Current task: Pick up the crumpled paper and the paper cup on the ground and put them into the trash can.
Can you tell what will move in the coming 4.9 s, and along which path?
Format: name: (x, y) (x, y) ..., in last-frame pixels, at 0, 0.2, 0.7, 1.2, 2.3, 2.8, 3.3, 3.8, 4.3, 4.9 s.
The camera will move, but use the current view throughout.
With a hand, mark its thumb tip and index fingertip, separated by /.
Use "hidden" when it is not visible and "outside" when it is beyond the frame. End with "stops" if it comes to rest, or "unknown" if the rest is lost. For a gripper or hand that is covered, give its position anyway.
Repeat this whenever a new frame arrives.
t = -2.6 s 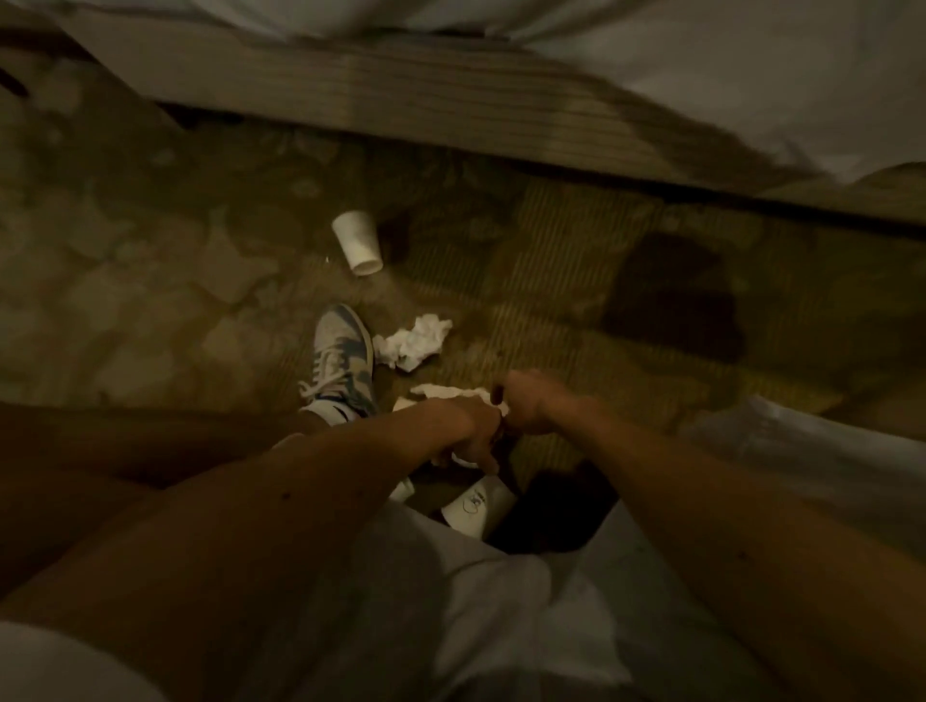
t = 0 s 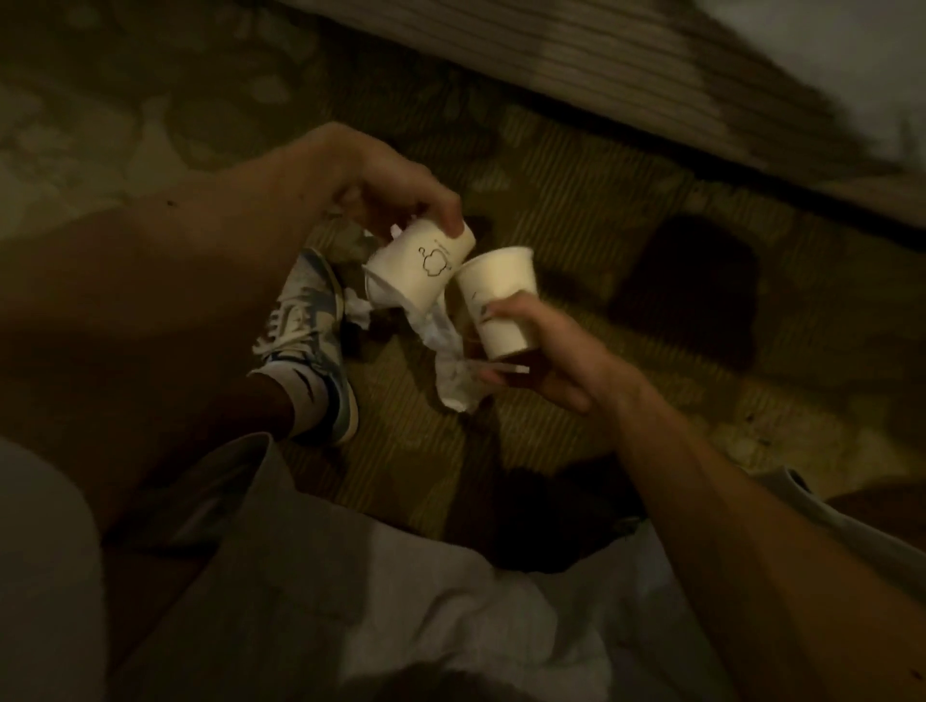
paper cup with cartoon figure: (501, 300) (550, 249) (622, 245) (609, 264) outside hidden hidden outside outside outside
paper cup with outline doodle: (420, 265) (479, 206) (540, 255) (534, 295) outside hidden outside outside hidden hidden
paper cup with smiley face: (498, 368) (498, 368) (498, 368) (504, 359) outside hidden hidden outside outside outside
left hand: (455, 237)/(451, 236) (495, 167)/(485, 166) (538, 231)/(530, 220) (518, 395)/(492, 350) outside unknown
right hand: (482, 309)/(479, 312) (553, 243)/(510, 260) (602, 228)/(581, 251) (574, 250)/(594, 292) outside unknown

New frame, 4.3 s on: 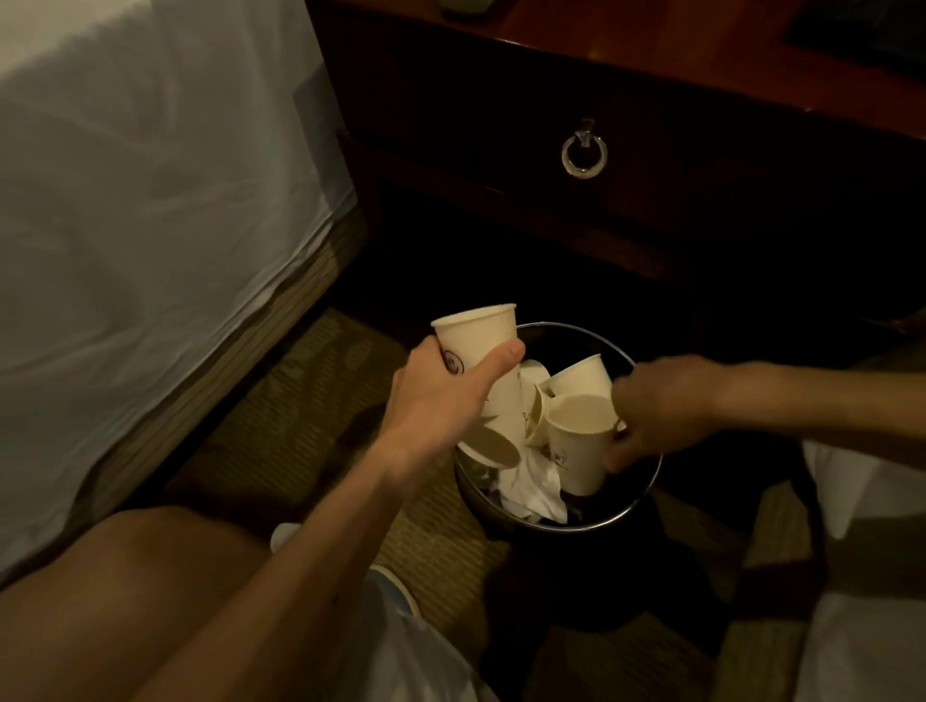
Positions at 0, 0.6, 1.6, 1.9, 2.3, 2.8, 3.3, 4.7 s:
paper cup with smiley face: (479, 356) (555, 335) hidden hidden hidden hidden hidden hidden
left hand: (516, 347)/(479, 335) (561, 374)/(548, 300) outside outside outside outside outside outside
right hand: (594, 466)/(624, 418) (578, 335)/(565, 293) outside outside outside outside outside outside

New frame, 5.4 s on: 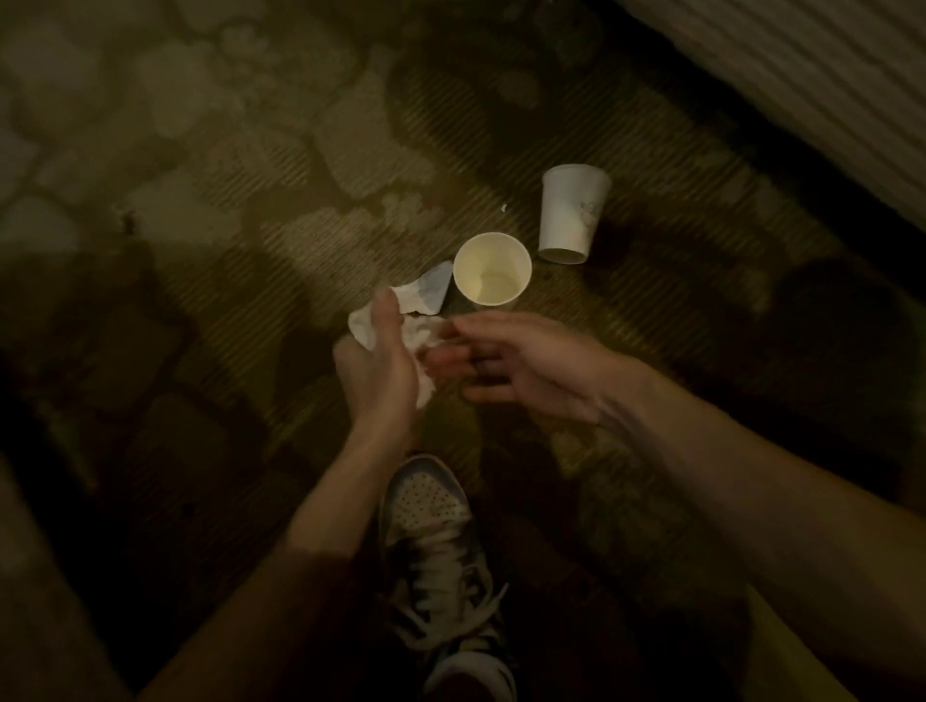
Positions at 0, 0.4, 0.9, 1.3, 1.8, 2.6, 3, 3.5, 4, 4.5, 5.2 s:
paper cup with smiley face: (492, 272) (492, 272) (492, 272) (492, 272) (489, 268) (785, 87) hidden hidden hidden hidden hidden
paper cup with small drawing: (573, 213) (573, 213) (573, 213) (559, 210) (556, 262) outside hidden hidden hidden hidden hidden
crumpled white tissue: (417, 352) (422, 339) (427, 325) (437, 342) (470, 332) (627, 182) hidden hidden outside hidden hidden
small white tissue scrap: (415, 294) (437, 292) (434, 308) (451, 328) hidden hidden hidden hidden hidden hidden hidden
left hand: (381, 289)/(411, 317) (442, 309)/(426, 289) (395, 250)/(425, 312) (450, 276)/(427, 247) (513, 320)/(466, 240) (897, 58)/(734, 97) unknown
right hand: (451, 328)/(432, 342) (512, 341)/(540, 320) (573, 215)/(631, 228) (548, 236)/(611, 213) (564, 291)/(563, 269) outside/(859, 142) unknown

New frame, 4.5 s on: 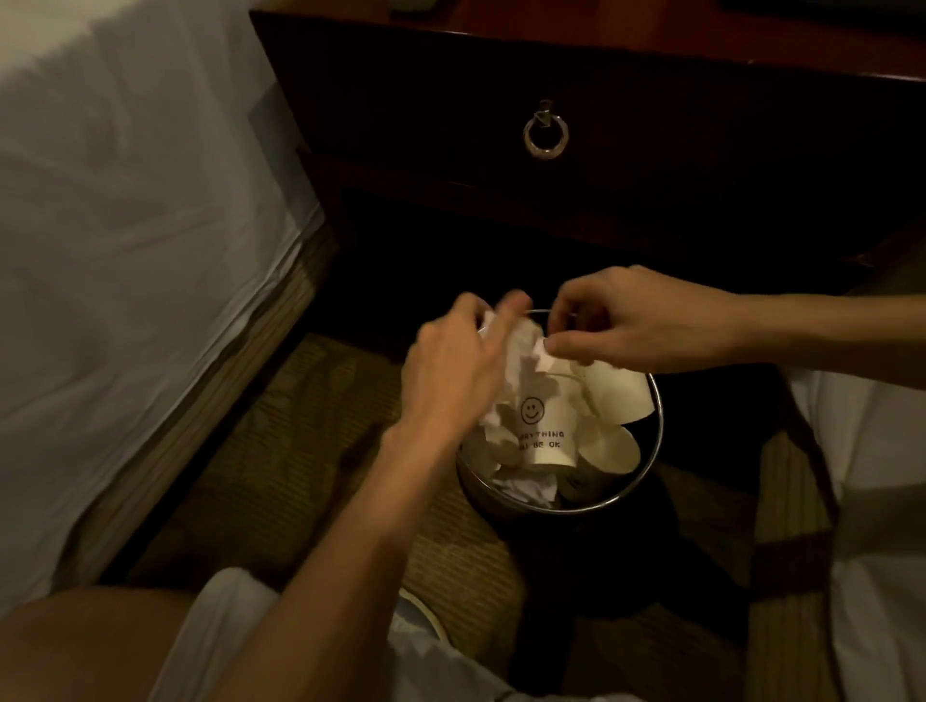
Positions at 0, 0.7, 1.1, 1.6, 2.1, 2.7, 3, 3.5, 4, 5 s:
crumpled white tissue: (506, 369) (484, 337) (487, 413) hidden hidden hidden hidden hidden hidden hidden
left hand: (527, 296)/(499, 307) (492, 346)/(469, 307) (499, 417)/(477, 399) outside unknown
right hand: (534, 341)/(546, 337) (486, 333)/(491, 309) (480, 388)/(497, 377) outside/(38, 425) unknown

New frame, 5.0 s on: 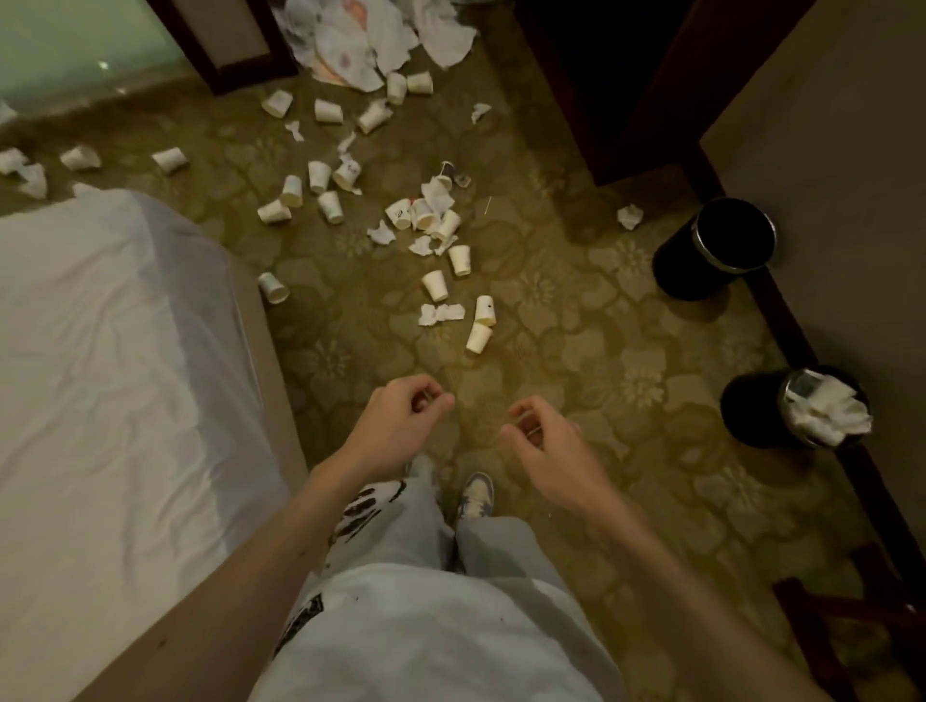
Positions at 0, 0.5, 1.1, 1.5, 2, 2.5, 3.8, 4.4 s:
paper cup with faint pink print: (477, 339) (477, 339) (477, 339) (481, 334) (471, 332) (428, 291) (535, 263) (718, 208)
paper cup with black dot drawing: (485, 310) (485, 310) (485, 310) (484, 312) (482, 310) (465, 281) (558, 265) (737, 224)
wide crumpled white tissue: (440, 314) (440, 314) (440, 314) (440, 314) (440, 314) (440, 314) (536, 286) (704, 233)
left hand: (451, 395)/(449, 409) (466, 256)/(467, 263) (477, 320)/(468, 318) (487, 342)/(473, 330) (479, 337)/(471, 326) (434, 288)/(431, 289) (536, 263)/(539, 261) (733, 211)/(715, 203)
right hand: (499, 422)/(502, 415) (514, 272)/(511, 267) (499, 312)/(490, 305) (500, 320)/(473, 306) (482, 320)/(478, 303) (465, 276)/(461, 289) (563, 263)/(554, 265) (737, 222)/(744, 227)

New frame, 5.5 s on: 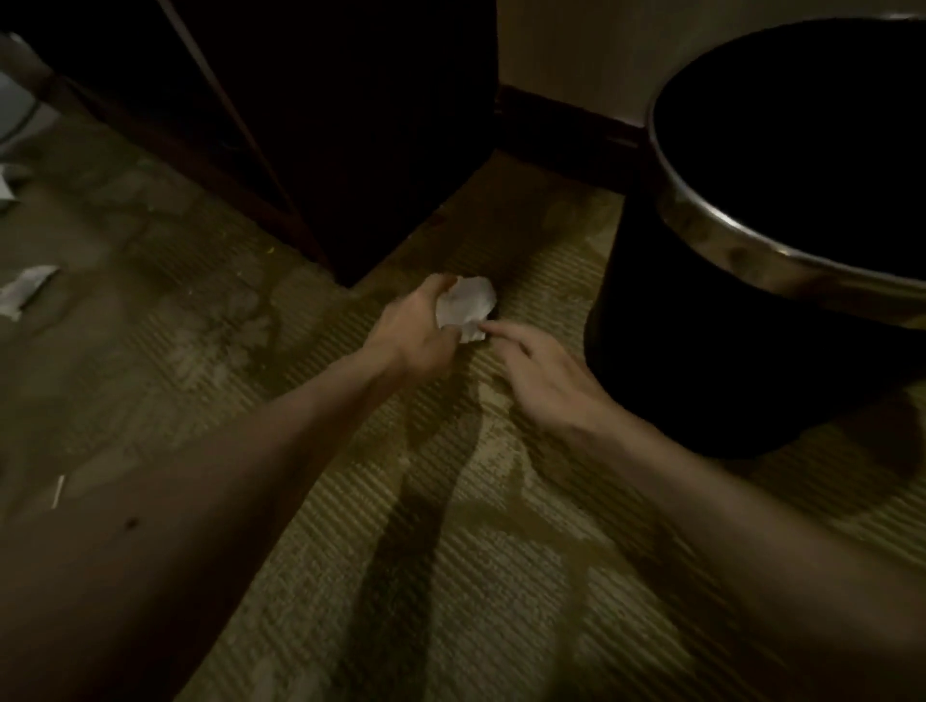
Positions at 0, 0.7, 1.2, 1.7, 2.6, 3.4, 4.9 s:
small white tissue wad: (466, 307) (439, 407) (116, 653) outside outside outside hidden
left hand: (461, 323)/(453, 276) (434, 407)/(438, 414) outside outside outside outside outside
right hand: (494, 331)/(474, 315) (488, 354)/(442, 412) (168, 557)/(98, 661) outside outside outside outside

